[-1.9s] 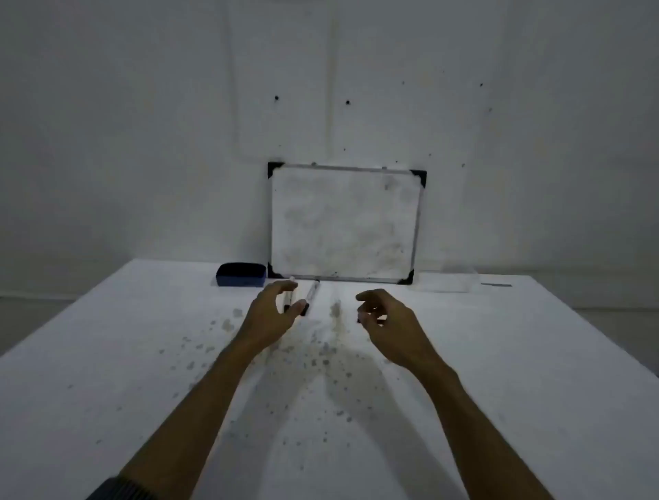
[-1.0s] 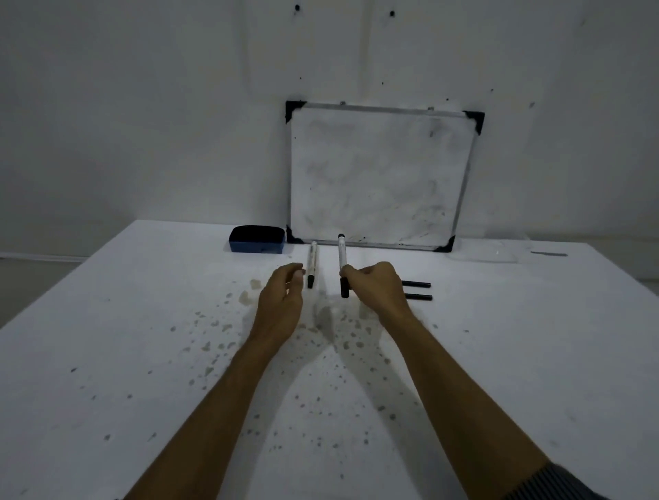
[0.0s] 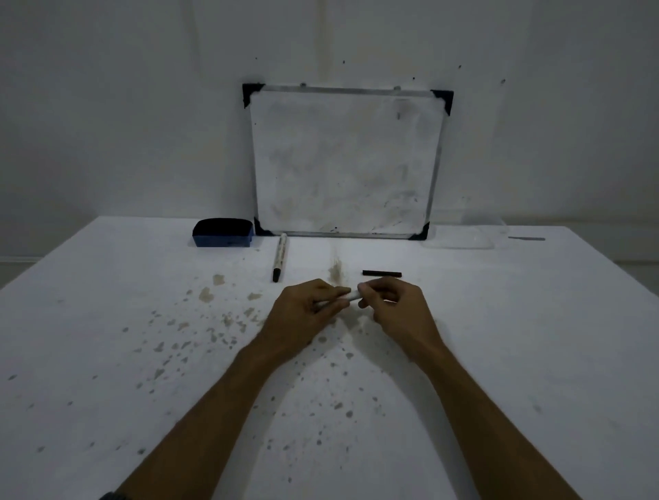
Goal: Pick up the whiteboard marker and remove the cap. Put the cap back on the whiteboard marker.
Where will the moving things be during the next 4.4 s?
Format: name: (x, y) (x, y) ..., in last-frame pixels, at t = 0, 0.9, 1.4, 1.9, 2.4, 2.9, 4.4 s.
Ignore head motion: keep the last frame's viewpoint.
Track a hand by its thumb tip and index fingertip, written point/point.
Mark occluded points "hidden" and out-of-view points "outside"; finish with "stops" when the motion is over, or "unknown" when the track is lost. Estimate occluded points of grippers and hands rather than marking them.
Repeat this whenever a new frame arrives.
white marker with black cap: (338, 300) (354, 301) (340, 304) (295, 289) (333, 271) (375, 264) (367, 298)
left hand: (345, 299)/(349, 284) (354, 304)/(358, 289) (346, 300)/(355, 294) (305, 270)/(319, 274) (314, 258)/(329, 263) (317, 271)/(351, 286) (350, 303)/(348, 268)
right hand: (361, 283)/(361, 288) (372, 276)/(362, 308) (361, 279)/(363, 315) (348, 303)/(352, 302) (338, 291)/(346, 266) (381, 259)/(370, 264) (357, 291)/(355, 283)

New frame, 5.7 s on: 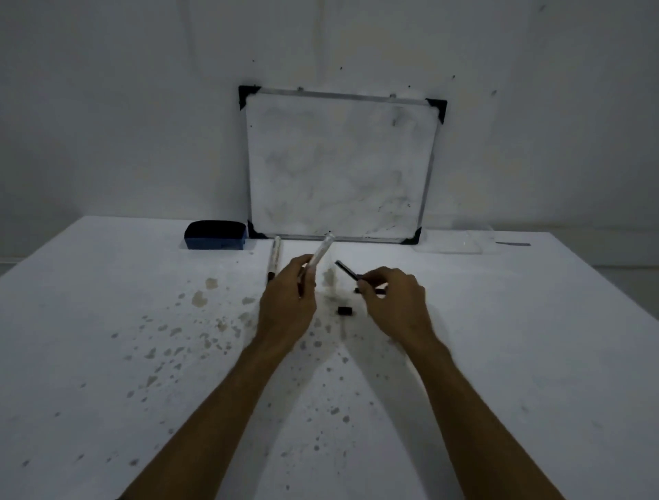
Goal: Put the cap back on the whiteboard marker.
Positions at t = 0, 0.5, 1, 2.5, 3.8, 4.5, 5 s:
white marker with black cap: (317, 259) (443, 266) (440, 261) (326, 278) (315, 278) (340, 289) (342, 287)
small black end cap: (345, 310) (345, 310) (345, 310) (345, 310) (345, 306) (362, 274) (363, 276)
grey-black ink cartridge: (349, 271) (477, 239) (440, 237) stops
black ink cartridge: (369, 291) (369, 291) (369, 291) (359, 268) hidden hidden hidden
left hand: (310, 265)/(312, 256) (433, 272)/(433, 269) (427, 268)/(428, 263) (329, 273)/(341, 262) (320, 274)/(330, 281) (345, 289)/(349, 275) (342, 288)/(348, 276)
right hand: (362, 279)/(362, 279) (488, 247)/(487, 248) (455, 223)/(455, 227) (380, 276)/(370, 275) (346, 307)/(342, 301) (371, 275)/(366, 267) (371, 278)/(363, 269)

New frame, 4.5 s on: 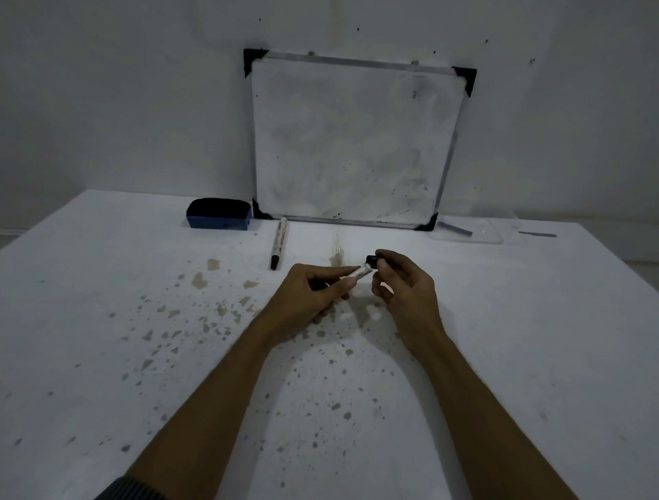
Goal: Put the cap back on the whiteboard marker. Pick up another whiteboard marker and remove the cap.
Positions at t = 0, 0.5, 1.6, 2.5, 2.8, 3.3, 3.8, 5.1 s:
white marker with black cap: (346, 278) (348, 276) (344, 279) (327, 238) (318, 242) stops
white marker with red label and black cap: (279, 243) (279, 243) (279, 243) (279, 243) (279, 243) (256, 236) (316, 249) (346, 298)
small black end cap: (372, 262) (372, 264) (371, 262) hidden hidden (319, 222) stops
left hand: (352, 278)/(358, 262) (348, 276)/(356, 264) (334, 283)/(338, 268) (319, 245)/(311, 253) (328, 232)/(307, 255) (258, 250)/(243, 249) (301, 255)/(308, 247) (354, 291)/(362, 282)
right hand: (381, 263)/(376, 255) (381, 267)/(372, 256) (378, 266)/(375, 257) (357, 287)/(370, 284) (357, 287)/(369, 282) (356, 289)/(367, 284) (372, 263)/(373, 253) (378, 268)/(375, 305)

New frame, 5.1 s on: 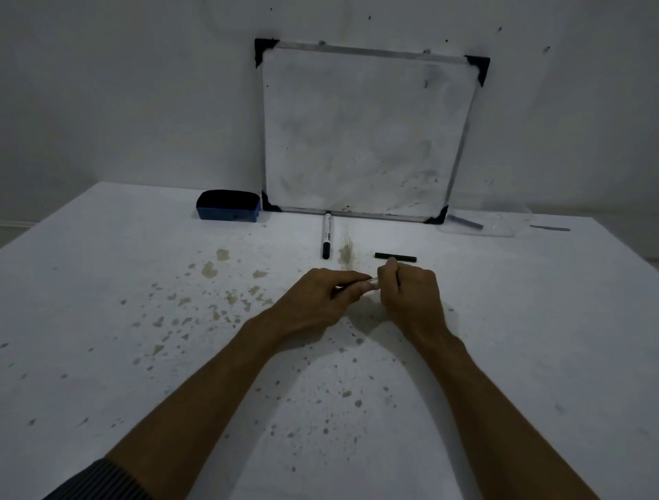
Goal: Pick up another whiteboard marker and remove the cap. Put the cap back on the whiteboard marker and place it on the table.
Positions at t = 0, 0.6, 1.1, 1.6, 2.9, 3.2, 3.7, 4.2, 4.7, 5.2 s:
white marker with red label and black cap: (357, 286) (360, 289) (314, 290) (350, 253) (400, 251) (405, 253) (368, 281) (386, 290) stops
black ink cartridge: hidden hidden hidden hidden (347, 263) (334, 262) (355, 266) (468, 203) (481, 215) (474, 210)
left hand: (365, 279)/(373, 272) (357, 282)/(368, 297) (333, 261)/(344, 267) (321, 243)/(344, 249) (337, 269)/(349, 260) (324, 264)/(336, 256) (343, 266)/(349, 262) (460, 199)/(465, 201) (481, 206)/(479, 198) (455, 218)/(455, 212)
right hand: (389, 257)/(386, 294) (384, 256)/(380, 281) (358, 275)/(366, 281) (350, 268)/(358, 247) (409, 242)/(395, 251) (404, 249)/(394, 258) (377, 277)/(386, 275) (488, 260)/(507, 251) (493, 260)/(508, 248) (488, 264)/(489, 258)

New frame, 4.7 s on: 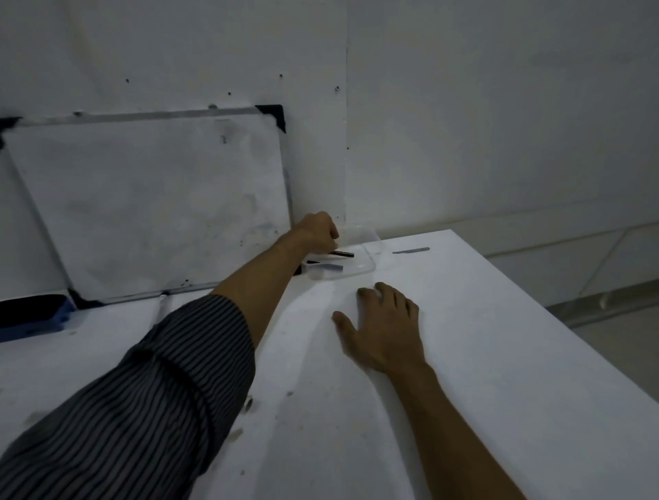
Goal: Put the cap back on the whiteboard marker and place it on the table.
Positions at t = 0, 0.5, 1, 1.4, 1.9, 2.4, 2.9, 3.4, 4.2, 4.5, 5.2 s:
white marker with red label and black cap: (213, 389) (213, 389) (213, 389) (172, 377) (182, 351) (165, 356) (143, 374) (148, 374) (113, 351) (130, 364) (161, 378)
small white and black end cap: (248, 404) (248, 404) (248, 404) (248, 404) (248, 404) (248, 404) (248, 404) (248, 404) (184, 407) (215, 348) (216, 344)
black ink cartridge: (235, 336) (235, 336) (232, 328) (193, 370) (197, 337) (201, 336) (228, 337) (225, 335) hidden hidden hidden
left hand: (334, 247)/(335, 237) (277, 281)/(281, 273) (135, 354)/(155, 335) (146, 360)/(150, 342) (189, 396)/(187, 368) (145, 374)/(150, 351) (136, 379)/(149, 358) (142, 379)/(155, 360) (97, 349)/(115, 375) (115, 366)/(138, 389) (142, 383)/(159, 362)
right hand: (339, 312)/(361, 290) (329, 322)/(334, 311) (238, 336)/(238, 331) (199, 373)/(209, 365) (204, 350)/(203, 350) (211, 353)/(210, 348) (228, 335)/(222, 332) (231, 332)/(237, 322) (150, 429)/(160, 398) (194, 358)/(192, 337) (200, 352)/(197, 336)

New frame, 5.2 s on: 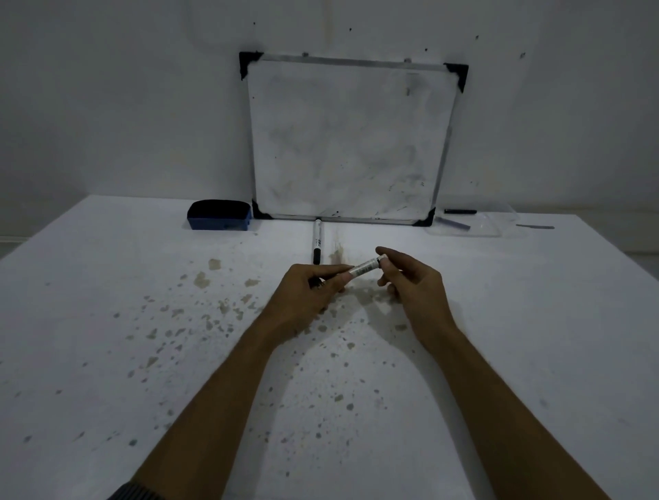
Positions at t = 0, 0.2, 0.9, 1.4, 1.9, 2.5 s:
white marker with red label and black cap: (351, 273) (351, 271) (349, 260) (362, 267) (335, 242) (325, 243)
small white and black end cap: (382, 261) (379, 257) (374, 243) (367, 222) (332, 215) (324, 218)
left hand: (347, 271)/(351, 261) (343, 267)/(349, 262) (340, 258)/(349, 261) (305, 249)/(306, 247) (289, 262)/(285, 250) (290, 254)/(286, 237)
right hand: (387, 260)/(381, 249) (387, 260)/(380, 247) (371, 260)/(370, 248) (364, 260)/(357, 250) (333, 237)/(339, 247) (332, 230)/(334, 240)

